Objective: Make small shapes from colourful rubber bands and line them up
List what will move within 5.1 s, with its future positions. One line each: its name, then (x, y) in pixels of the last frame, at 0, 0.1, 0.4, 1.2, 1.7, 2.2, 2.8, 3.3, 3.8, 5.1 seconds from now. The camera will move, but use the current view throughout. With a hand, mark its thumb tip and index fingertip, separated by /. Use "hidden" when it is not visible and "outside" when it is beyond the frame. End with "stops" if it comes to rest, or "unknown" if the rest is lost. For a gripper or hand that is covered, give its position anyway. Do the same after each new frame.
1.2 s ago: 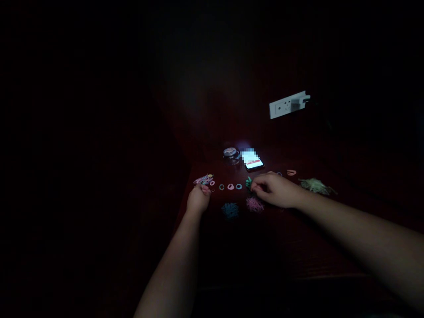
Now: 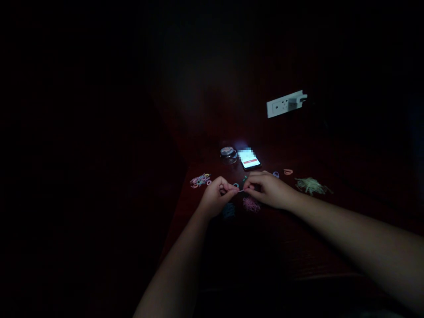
left hand: (238, 191)/(228, 191) (239, 192)/(229, 191) (240, 194)/(232, 192) (239, 193)/(232, 192) (239, 192)/(233, 193) (241, 192)/(234, 192) (241, 193)/(233, 192) (240, 193)/(235, 192) (240, 193)/(237, 190) (227, 190)/(226, 188)

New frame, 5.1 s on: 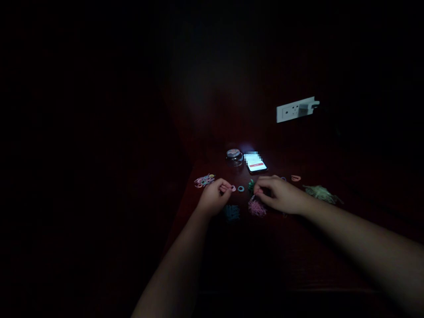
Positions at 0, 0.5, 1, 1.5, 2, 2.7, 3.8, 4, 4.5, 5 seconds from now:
small pink elastic ring: (214, 183) (214, 183) (214, 183) (212, 185) (206, 178) (243, 188) (246, 188) (240, 185) (247, 190) (249, 191)
left hand: (231, 191)/(230, 190) (216, 193)/(212, 187) (218, 192)/(215, 184) (219, 192)/(214, 186) (207, 180)/(208, 179) (240, 190)/(240, 189) (244, 192)/(241, 187) (240, 188)/(234, 187) (247, 195)/(240, 194) (248, 194)/(243, 193)
right hand: (258, 194)/(257, 197) (259, 199)/(259, 203) (260, 192)/(255, 195) (261, 188)/(256, 191) (262, 186)/(258, 189) (248, 197)/(247, 195) (252, 190)/(252, 196) (254, 188)/(250, 190) (250, 195)/(242, 191) (251, 196)/(246, 194)

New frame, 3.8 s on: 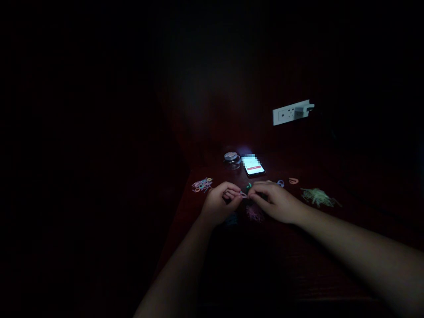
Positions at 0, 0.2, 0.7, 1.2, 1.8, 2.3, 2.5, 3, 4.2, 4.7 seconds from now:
small pink elastic ring: (243, 195) (238, 191) (245, 197) (247, 198) (245, 195) (245, 198) (245, 197) (225, 191) (230, 192) (234, 195)
left hand: (242, 197)/(239, 192) (238, 193)/(232, 192) (245, 200)/(238, 199) (246, 199)/(241, 198) (245, 198)/(244, 194) (244, 201)/(245, 195) (242, 197)/(242, 194) (224, 192)/(224, 190) (228, 193)/(228, 189) (230, 196)/(235, 194)
right hand: (250, 195)/(251, 202) (252, 193)/(249, 195) (249, 200)/(240, 197) (249, 201)/(245, 199) (249, 197)/(247, 199) (249, 199)/(249, 200) (249, 200)/(248, 199) (250, 196)/(251, 196) (252, 192)/(253, 194) (253, 191)/(254, 193)

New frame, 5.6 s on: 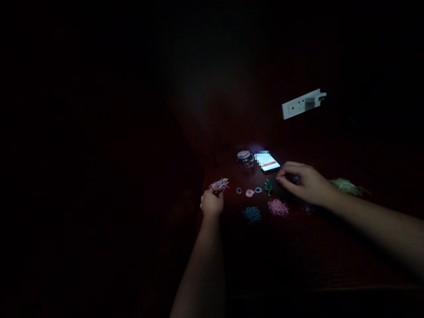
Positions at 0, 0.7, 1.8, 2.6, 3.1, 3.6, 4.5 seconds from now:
left hand: (220, 194)/(218, 190) (219, 191)/(218, 193) (259, 189)/(260, 193) (267, 191)/(267, 194) (265, 193)/(268, 192) (269, 197)/(268, 193) (255, 199)/(255, 201)
right hand: (278, 179)/(280, 182) (276, 181)/(279, 186) (269, 190)/(269, 192) (270, 190)/(270, 191) (271, 189)/(272, 193) (271, 189)/(272, 193) (270, 194)/(271, 199)

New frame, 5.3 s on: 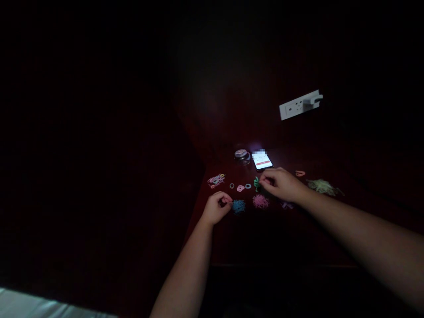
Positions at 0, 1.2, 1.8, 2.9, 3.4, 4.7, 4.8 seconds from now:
left hand: (230, 203)/(231, 202) (219, 192)/(214, 186) (212, 188)/(212, 188) (213, 187)/(215, 187) (213, 186)/(216, 187) (274, 225)/(272, 222) (274, 226)/(273, 223)
right hand: (261, 183)/(262, 186) (262, 179)/(264, 184) (262, 180)/(263, 184) (261, 180)/(263, 183) (260, 183)/(261, 187) (276, 226)/(273, 229) (276, 226)/(273, 229)

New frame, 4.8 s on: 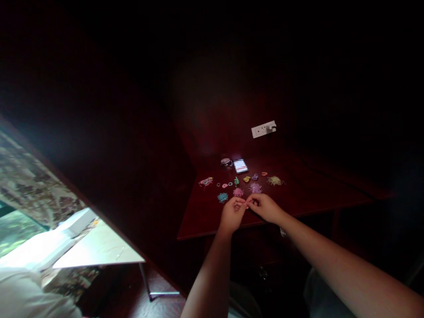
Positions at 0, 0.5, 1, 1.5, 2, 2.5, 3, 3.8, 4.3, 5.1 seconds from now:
small orange elastic ring: (246, 205) (246, 205) (246, 204) (260, 156) (264, 172) stops
left hand: (246, 204)/(245, 203) (244, 204)/(244, 203) (245, 204)/(246, 204) (246, 207)/(246, 208) (246, 207)/(245, 208) (245, 206)/(243, 208) (208, 205)/(204, 203) (205, 189)/(207, 188) (207, 186)/(207, 184) (205, 184)/(204, 187)
right hand: (247, 204)/(246, 207) (246, 205)/(247, 207) (246, 204)/(248, 206) (260, 155)/(263, 157) (263, 170)/(265, 171) (265, 170)/(264, 170) (271, 159)/(271, 163) (274, 159)/(272, 162) (275, 158)/(273, 160) (278, 159)/(274, 159)

